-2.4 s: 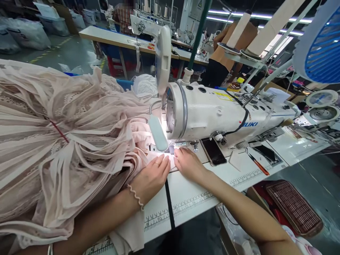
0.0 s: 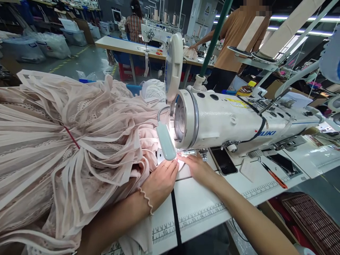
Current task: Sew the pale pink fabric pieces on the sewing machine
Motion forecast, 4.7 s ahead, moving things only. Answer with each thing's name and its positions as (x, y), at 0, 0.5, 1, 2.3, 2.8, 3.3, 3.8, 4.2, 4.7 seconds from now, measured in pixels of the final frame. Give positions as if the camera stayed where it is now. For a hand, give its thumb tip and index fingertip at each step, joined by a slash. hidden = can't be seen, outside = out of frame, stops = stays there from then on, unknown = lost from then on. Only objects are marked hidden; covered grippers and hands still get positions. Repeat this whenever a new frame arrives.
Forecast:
pale pink fabric piece: (180, 166) (180, 165) (180, 164) (173, 174) (173, 172) (173, 171) (174, 171) stops
left hand: (172, 172)/(180, 163) (170, 171)/(180, 161) (171, 169)/(178, 161) (167, 168)/(174, 169) (166, 167)/(176, 161) (162, 165)/(174, 161) (168, 162)/(172, 159) (168, 162)/(168, 161) (168, 160)/(169, 157)
right hand: (190, 164)/(176, 159) (189, 164)/(177, 162) (190, 163)/(177, 161) (188, 169)/(176, 169) (188, 168)/(176, 170) (187, 168)/(175, 166) (190, 166)/(175, 160) (189, 164)/(175, 158) (189, 160)/(181, 159)

